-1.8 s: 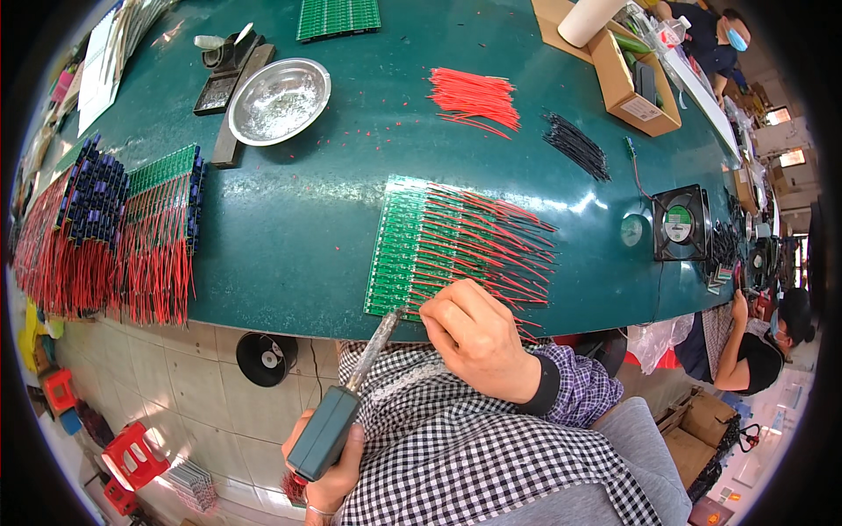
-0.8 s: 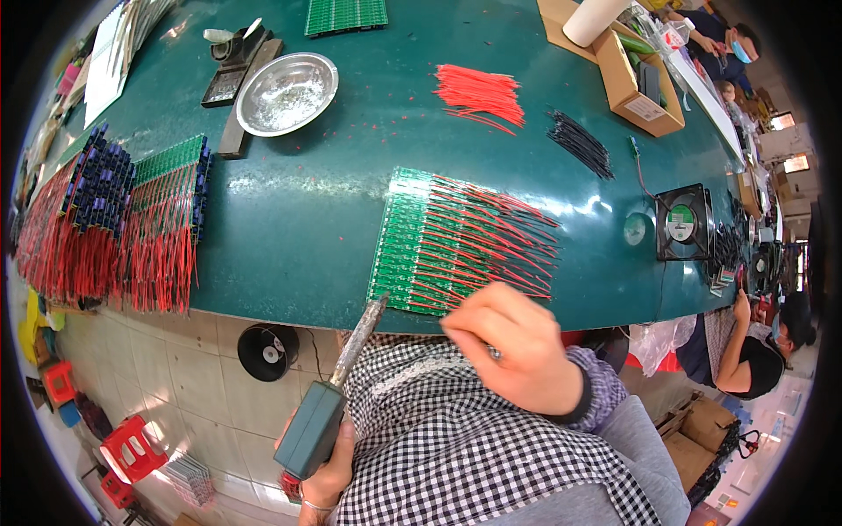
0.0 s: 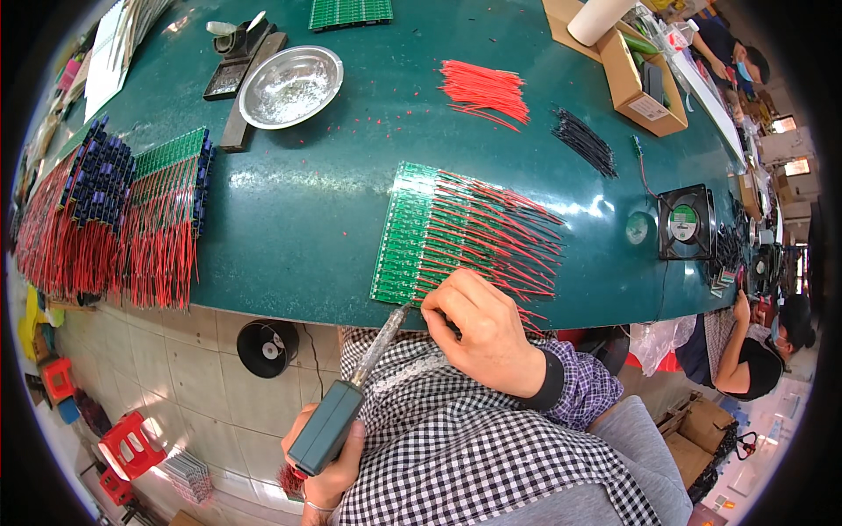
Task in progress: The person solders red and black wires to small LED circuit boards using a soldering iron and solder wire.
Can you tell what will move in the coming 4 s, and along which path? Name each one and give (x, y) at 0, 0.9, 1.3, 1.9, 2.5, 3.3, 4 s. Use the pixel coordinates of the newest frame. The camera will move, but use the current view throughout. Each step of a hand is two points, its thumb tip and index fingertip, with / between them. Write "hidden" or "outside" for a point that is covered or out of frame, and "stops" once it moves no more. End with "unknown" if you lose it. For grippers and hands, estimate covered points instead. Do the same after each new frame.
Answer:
dark green soldering gun: (341, 402) (268, 364) (261, 213) (201, 350) (184, 445) (177, 404) (201, 343)
green circuit panel covered in red wires: (447, 238) (447, 238) (452, 248) (429, 273) (176, 192) (157, 202) (153, 205)
left hand: (355, 427)/(342, 417) (306, 381)/(283, 364) (290, 244)/(273, 245) (241, 362)/(216, 354) (213, 421)/(229, 420) (232, 381)/(215, 381) (241, 358)/(223, 349)
right hand: (431, 311)/(438, 309) (462, 261)/(464, 233) (448, 212)/(455, 175) (427, 210)/(425, 197) (210, 159)/(214, 145) (176, 201)/(221, 160) (365, 19)/(389, 13)

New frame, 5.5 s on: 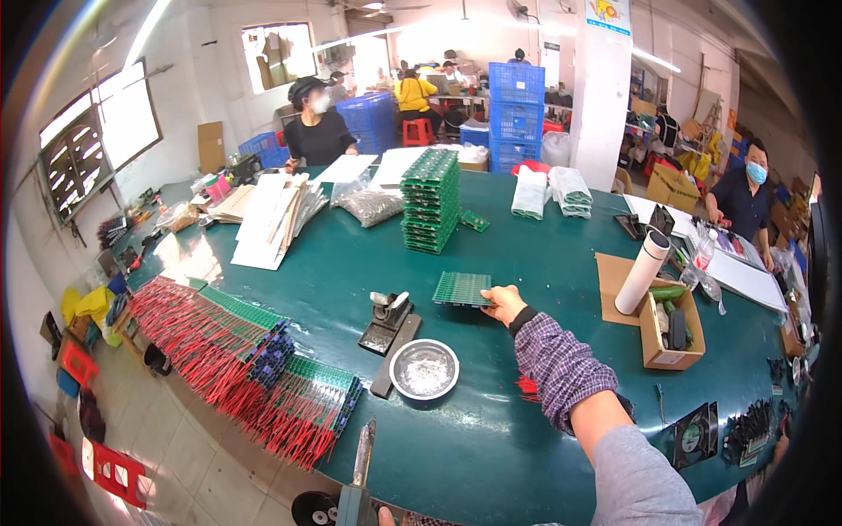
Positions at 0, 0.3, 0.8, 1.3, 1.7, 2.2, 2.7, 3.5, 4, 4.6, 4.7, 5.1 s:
dark green soldering gun: (355, 500) (356, 503) (386, 492) (416, 486) (419, 480) (415, 470) (404, 466) (407, 468) (425, 463) (418, 480) (416, 480) (411, 478)
green circuit board panel: (463, 289) (474, 293) (508, 442) (495, 454) (486, 463) (481, 460) (490, 464) stops
left hand: (385, 508)/(381, 505) (384, 509)/(373, 504) (407, 508)/(388, 497) (437, 506)/(418, 495) (445, 501)/(423, 483) (441, 493)/(435, 478) (433, 488)/(414, 469) (434, 487)/(413, 471) (448, 486)/(427, 468) (449, 501)/(415, 475) (447, 503)/(413, 476) (439, 502)/(413, 476)
right hand: (482, 291)/(483, 287) (498, 302)/(495, 297) (533, 458)/(543, 432) (516, 487)/(530, 451) (505, 498)/(527, 457) (485, 502)/(511, 453) (553, 453)/(552, 444) (543, 372)/(536, 367) (549, 373)/(544, 367) (551, 424)/(550, 423) (553, 428)/(553, 427) (553, 435)/(550, 431)

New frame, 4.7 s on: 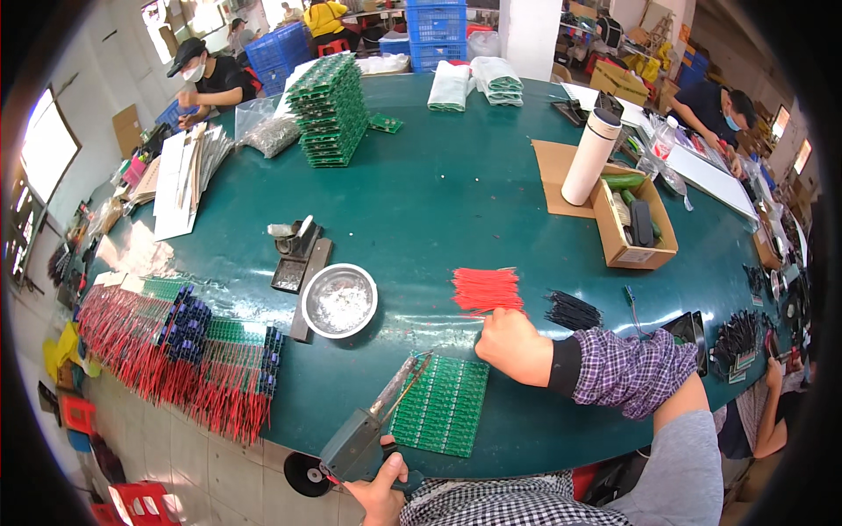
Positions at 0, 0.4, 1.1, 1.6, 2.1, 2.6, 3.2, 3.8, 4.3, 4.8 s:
dark green soldering gun: (358, 433) (350, 433) (399, 446) (410, 444) (409, 446) (395, 454) (333, 464) (354, 441) (400, 449) (409, 448)
left hand: (397, 456)/(356, 428) (386, 457)/(353, 429) (416, 470)/(395, 445) (421, 463)/(408, 451) (420, 465)/(407, 452) (413, 469)/(396, 460) (350, 468)/(332, 454) (375, 464)/(352, 436) (416, 471)/(402, 448) (418, 468)/(407, 454)
right hand: (506, 346)/(506, 345) (506, 356)/(501, 352) (501, 384)/(495, 367) (501, 383)/(496, 369) (502, 385)/(496, 369) (500, 382)/(496, 369) (499, 379)/(497, 367) (500, 383)/(498, 369) stops

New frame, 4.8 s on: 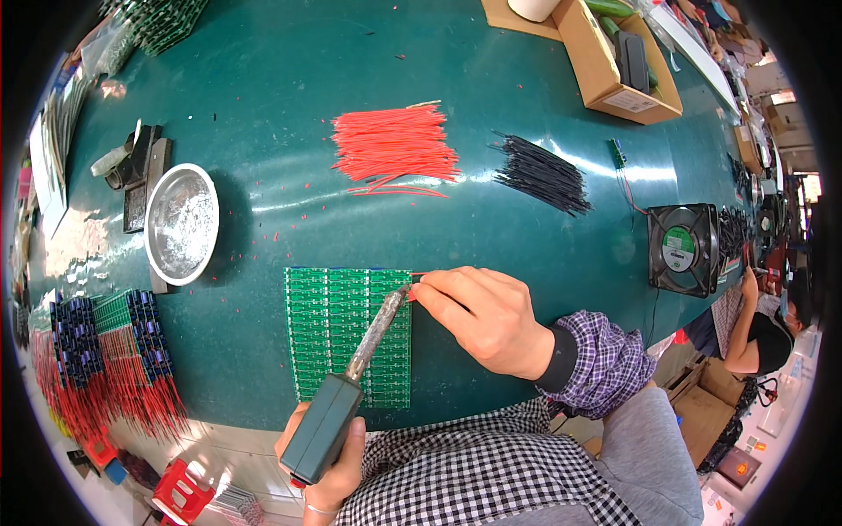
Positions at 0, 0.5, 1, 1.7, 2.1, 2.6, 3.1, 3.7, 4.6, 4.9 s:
dark green soldering gun: (335, 400) (324, 414) (323, 417) (333, 411) (338, 408) (325, 419) (325, 416) (336, 420) (328, 426) (327, 426)
small bunch of red wires: (413, 295) (411, 295) (418, 306) (414, 305) (413, 305) (414, 304) (414, 302) (416, 313) (414, 311) (416, 329)
left hand: (355, 424)/(336, 410) (351, 430)/(329, 417) (351, 432)/(329, 420) (356, 430)/(337, 418) (358, 429)/(338, 416) (350, 434)/(329, 421) (352, 432)/(330, 420) (358, 434)/(338, 424) (352, 440)/(331, 427) (353, 441)/(332, 430)
right hand: (435, 305)/(427, 288) (434, 305)/(427, 289) (443, 315)/(429, 295) (436, 316)/(428, 299) (439, 318)/(429, 300) (437, 315)/(430, 299) (440, 314)/(432, 298) (440, 326)/(431, 309) (440, 323)/(428, 307) (443, 338)/(431, 323)

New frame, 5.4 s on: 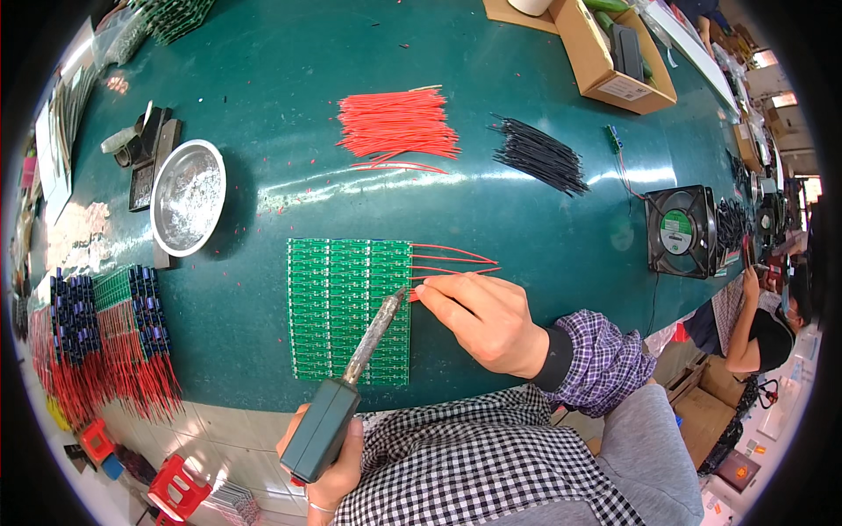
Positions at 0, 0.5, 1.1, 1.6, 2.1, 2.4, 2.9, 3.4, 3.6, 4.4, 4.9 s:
dark green soldering gun: (333, 405) (322, 412) (325, 415) (327, 417) (340, 410) (337, 408) (322, 420) (327, 418) (334, 418) (330, 427) (331, 425)
small bunch of red wires: (414, 296) (414, 295) (414, 294) (415, 311) (415, 306) (413, 305) (414, 305) (413, 314) stops
left hand: (354, 423)/(337, 412) (350, 425)/(331, 415) (351, 430)/(324, 415) (355, 432)/(331, 417) (360, 429)/(343, 418) (357, 430)/(339, 419) (348, 436)/(323, 417) (355, 438)/(325, 416) stops
right hand: (439, 311)/(429, 290) (438, 311)/(426, 291) (439, 305)/(430, 291) (438, 320)/(429, 305) (438, 319)/(429, 303) (439, 317)/(428, 301) (437, 315)/(426, 301) (436, 328)/(427, 310) stops

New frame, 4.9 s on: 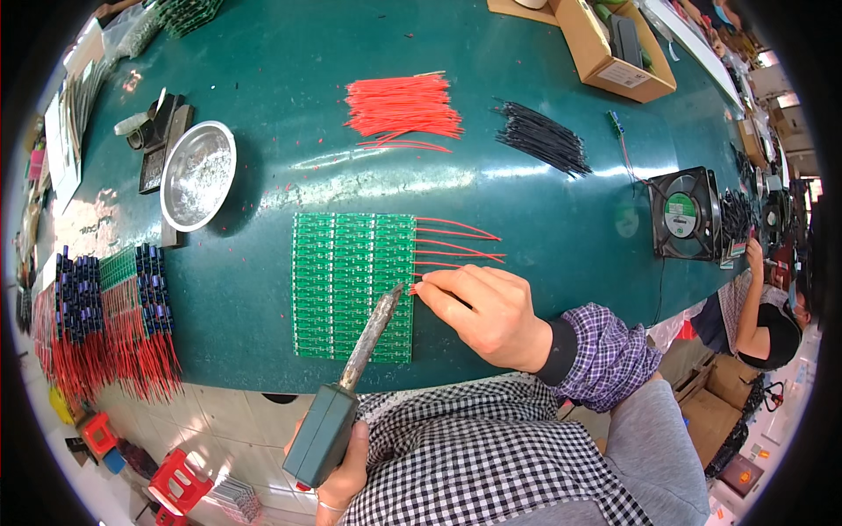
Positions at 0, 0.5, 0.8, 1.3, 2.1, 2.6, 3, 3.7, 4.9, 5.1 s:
dark green soldering gun: (331, 409) (321, 412) (335, 411) (340, 409) (340, 410) (268, 422) (146, 331) (331, 400) (328, 410) (327, 412)
left hand: (360, 425)/(334, 412) (352, 433)/(321, 410) (359, 427)/(338, 415) (362, 426)/(345, 417) (362, 425)/(344, 413) (299, 426)/(270, 415) (188, 340)/(167, 328) (359, 426)/(333, 405) (359, 432)/(330, 410) (360, 433)/(329, 409)

